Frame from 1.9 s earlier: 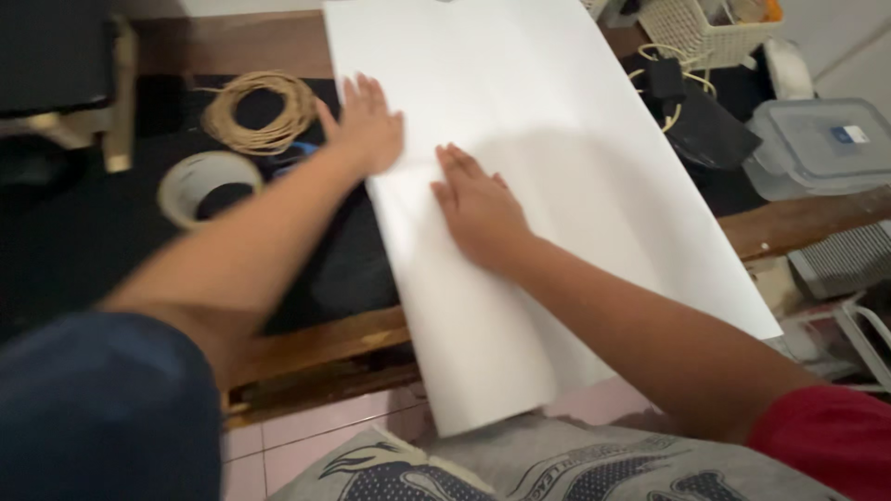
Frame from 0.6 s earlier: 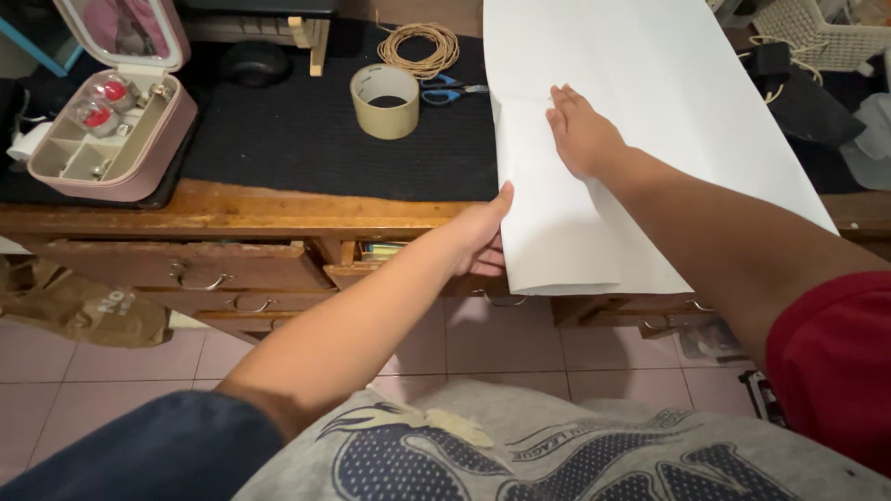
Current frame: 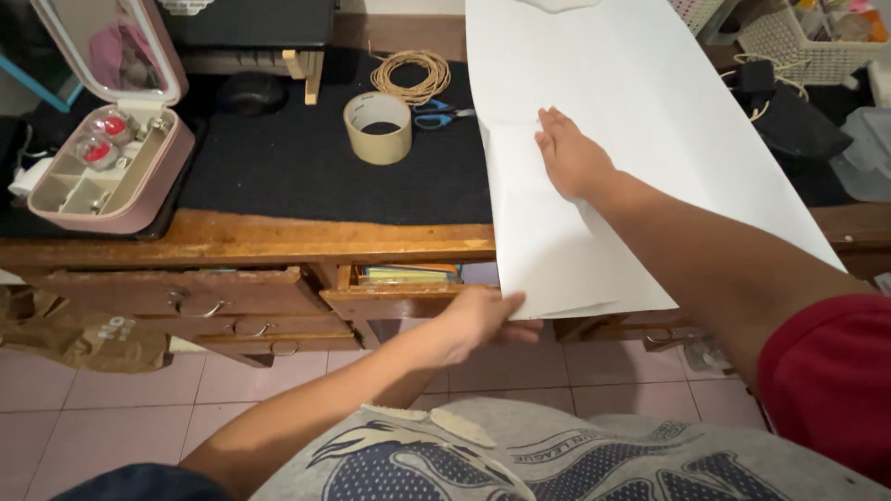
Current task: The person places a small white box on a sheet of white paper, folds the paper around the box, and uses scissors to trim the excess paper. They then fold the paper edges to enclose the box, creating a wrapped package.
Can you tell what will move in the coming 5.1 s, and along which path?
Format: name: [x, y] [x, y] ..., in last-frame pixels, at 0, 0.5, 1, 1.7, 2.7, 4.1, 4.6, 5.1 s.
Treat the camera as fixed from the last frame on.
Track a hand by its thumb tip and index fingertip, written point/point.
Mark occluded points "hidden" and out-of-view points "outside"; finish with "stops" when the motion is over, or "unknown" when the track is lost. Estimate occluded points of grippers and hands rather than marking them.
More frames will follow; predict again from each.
large white paper sheet: [626, 153] [631, 149] [624, 152] [648, 134] [621, 156] stops
blue and black scissors: [444, 114] [444, 114] [444, 114] [444, 114] [444, 114] hidden [469, 118] [477, 91]
left hand: [521, 293]/[530, 311] [540, 162]/[534, 148] [537, 169]/[534, 134] [534, 169]/[533, 135] [539, 171]/[536, 137] [474, 124]/[473, 106] [451, 119]/[450, 109] [453, 81]/[451, 45]
right hand: [542, 133]/[544, 112] [551, 131]/[555, 105] [735, 164]/[776, 141] [751, 41]/[764, 46] [756, 172]/[766, 165] [714, 170]/[758, 121] [656, 189]/[691, 133] [573, 221]/[561, 204]

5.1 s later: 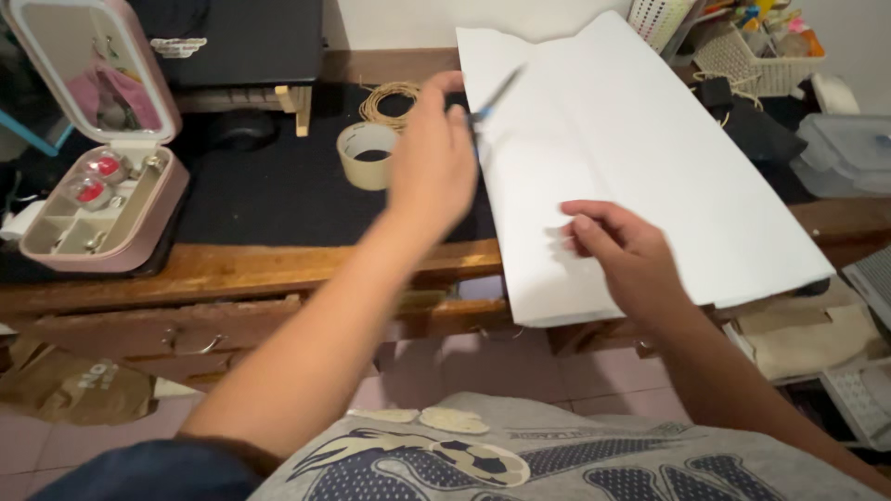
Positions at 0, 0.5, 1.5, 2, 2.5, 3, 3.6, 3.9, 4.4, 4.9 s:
large white paper sheet: [620, 174] [620, 174] [630, 182] [608, 180] [621, 191] [611, 191] [605, 177] [613, 177] [564, 171] [584, 177]
blue and black scissors: [483, 111] [585, 281] [699, 268] [667, 165] [659, 165] [643, 171] [673, 175] [681, 178] [701, 171] [675, 194]
left hand: [461, 104]/[456, 73] [519, 284]/[520, 255] [606, 300]/[606, 246] [690, 286]/[631, 229] [688, 366]/[720, 330] [694, 338]/[697, 325] [605, 241]/[561, 171] [500, 187]/[488, 179] [398, 241]/[353, 235] [447, 247]/[387, 218]
right hand: [576, 222]/[562, 209] [572, 278]/[543, 271] [691, 298]/[671, 266] [650, 192]/[642, 161] [640, 192]/[634, 159] [623, 202]/[627, 166] [652, 191]/[646, 183] [659, 193]/[664, 175] [682, 185]/[686, 175] [673, 218]/[697, 207]

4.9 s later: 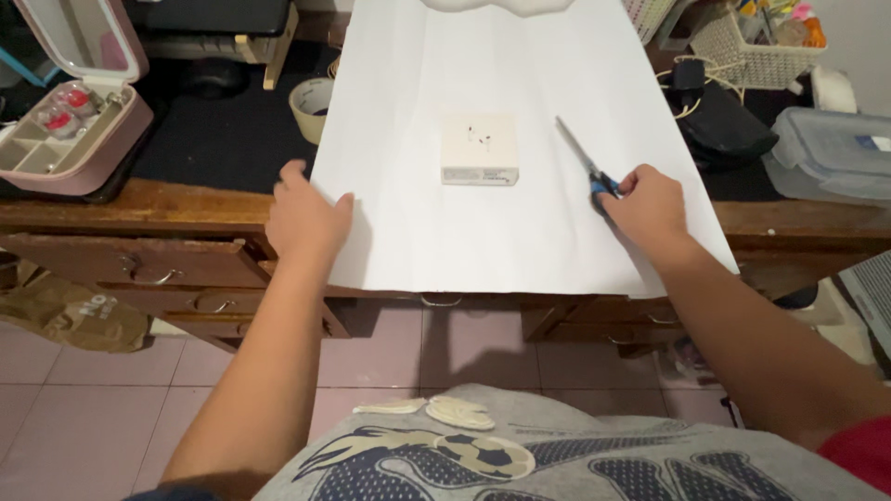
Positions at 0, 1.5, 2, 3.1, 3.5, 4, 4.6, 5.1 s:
large white paper sheet: [501, 146] [476, 158] [480, 156] [484, 159] [487, 161] stops
blue and black scissors: [593, 173] [599, 345] [586, 337] [590, 332] [590, 323] [585, 321] [589, 312] [588, 313]
left hand: [351, 200]/[294, 165] [549, 272]/[551, 285] [552, 271]/[556, 281] [556, 272]/[560, 281] [560, 275]/[554, 297] [561, 273]/[550, 296] [562, 288]/[551, 313] [563, 288]/[550, 316]
right hand: [598, 200]/[625, 191] [621, 376]/[599, 415] [591, 361]/[584, 395] [595, 357]/[595, 398] [589, 342]/[587, 384] [582, 345]/[561, 381] [592, 337]/[581, 375] [589, 339]/[590, 381]

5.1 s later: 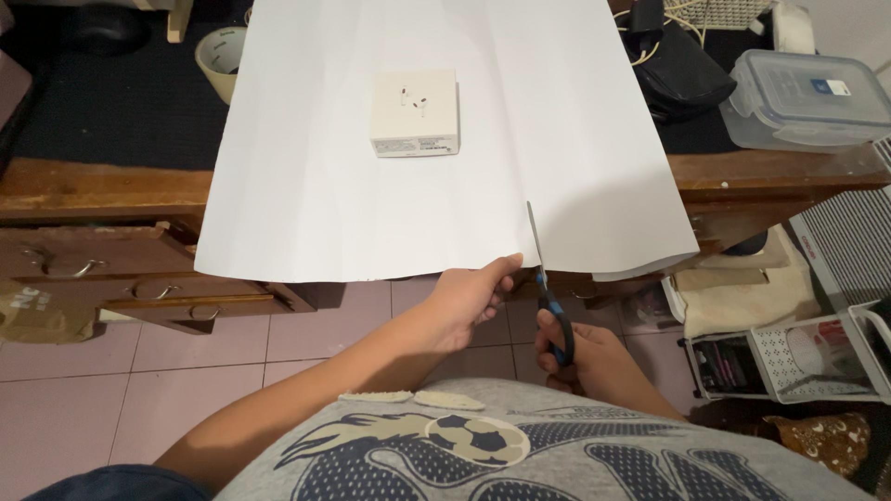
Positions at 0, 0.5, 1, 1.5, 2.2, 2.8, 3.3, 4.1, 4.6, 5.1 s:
blue and black scissors: [543, 284] [547, 267] [546, 268] [548, 256] [531, 255] [526, 244] [529, 241] [530, 218] [528, 213] [524, 197]
left hand: [518, 259]/[505, 289] [525, 265]/[512, 294] [524, 265]/[511, 296] [522, 270]/[511, 303] [499, 256]/[509, 266] [497, 263]/[508, 278] [499, 264]/[500, 297] [504, 261]/[506, 281] [503, 261]/[505, 273] [500, 267]/[503, 273]
right hand: [543, 311]/[545, 353] [550, 288]/[539, 321] [545, 286]/[543, 325] [551, 273]/[543, 305] [545, 270]/[531, 309] [539, 265]/[525, 291] [536, 254]/[529, 294] [534, 224]/[523, 259] [534, 218]/[522, 254] [527, 204]/[503, 248]

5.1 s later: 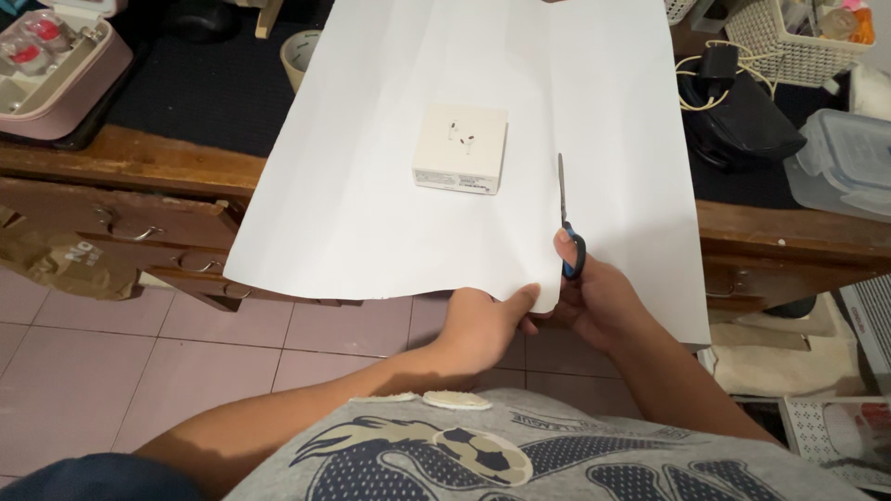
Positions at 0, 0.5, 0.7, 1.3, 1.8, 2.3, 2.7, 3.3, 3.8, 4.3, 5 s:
large white paper sheet: [484, 153] [489, 155] [486, 155] [485, 160] [484, 155] [481, 153] [482, 159] [490, 163] [493, 167] stops
blue and black scissors: [567, 224] [568, 207] [565, 207] [561, 186] [559, 182] [557, 172] [556, 173] [558, 202] [561, 196] [569, 172] [571, 170]
small white earbuds box: [461, 149] [461, 149] [461, 149] [461, 149] [461, 149] [446, 153] [443, 158] [451, 165] [454, 170] stops
left hand: [533, 291]/[535, 297] [536, 291]/[539, 305] [534, 290]/[537, 298] [536, 289]/[544, 298] [532, 289]/[540, 299] [527, 292]/[532, 300] [532, 296]/[537, 325] [478, 293]/[484, 312] [487, 301]/[482, 318] [494, 303]/[486, 320] [493, 309]/[480, 332]
right hand: [569, 232]/[538, 272] [573, 220]/[544, 242] [565, 215]/[570, 254] [566, 192]/[540, 210] [565, 188]/[555, 217] [566, 173]/[558, 210] [569, 179]/[561, 212] [562, 205]/[553, 241] [561, 200]/[554, 235] [571, 174]/[561, 209] [571, 171]/[561, 196]

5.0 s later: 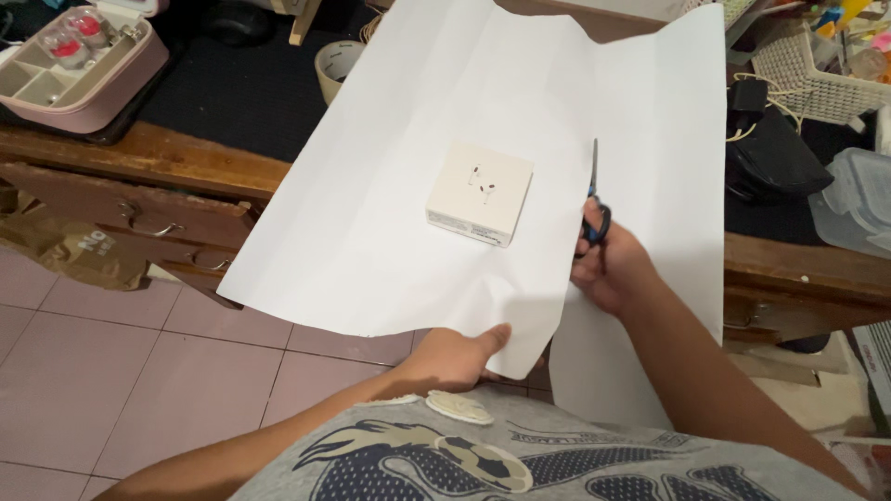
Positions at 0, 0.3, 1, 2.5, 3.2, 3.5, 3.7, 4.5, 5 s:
blue and black scissors: [593, 196] [592, 185] [597, 169] [604, 136] [608, 121] [608, 116] [613, 101] [624, 88] [618, 88]
right hand: [593, 197]/[581, 221] [593, 184]/[580, 214] [594, 167]/[590, 204] [598, 131]/[598, 163] [602, 116]/[602, 148] [597, 108]/[599, 138] [606, 96]/[595, 127] [621, 81]/[611, 112] [610, 85]/[610, 112]

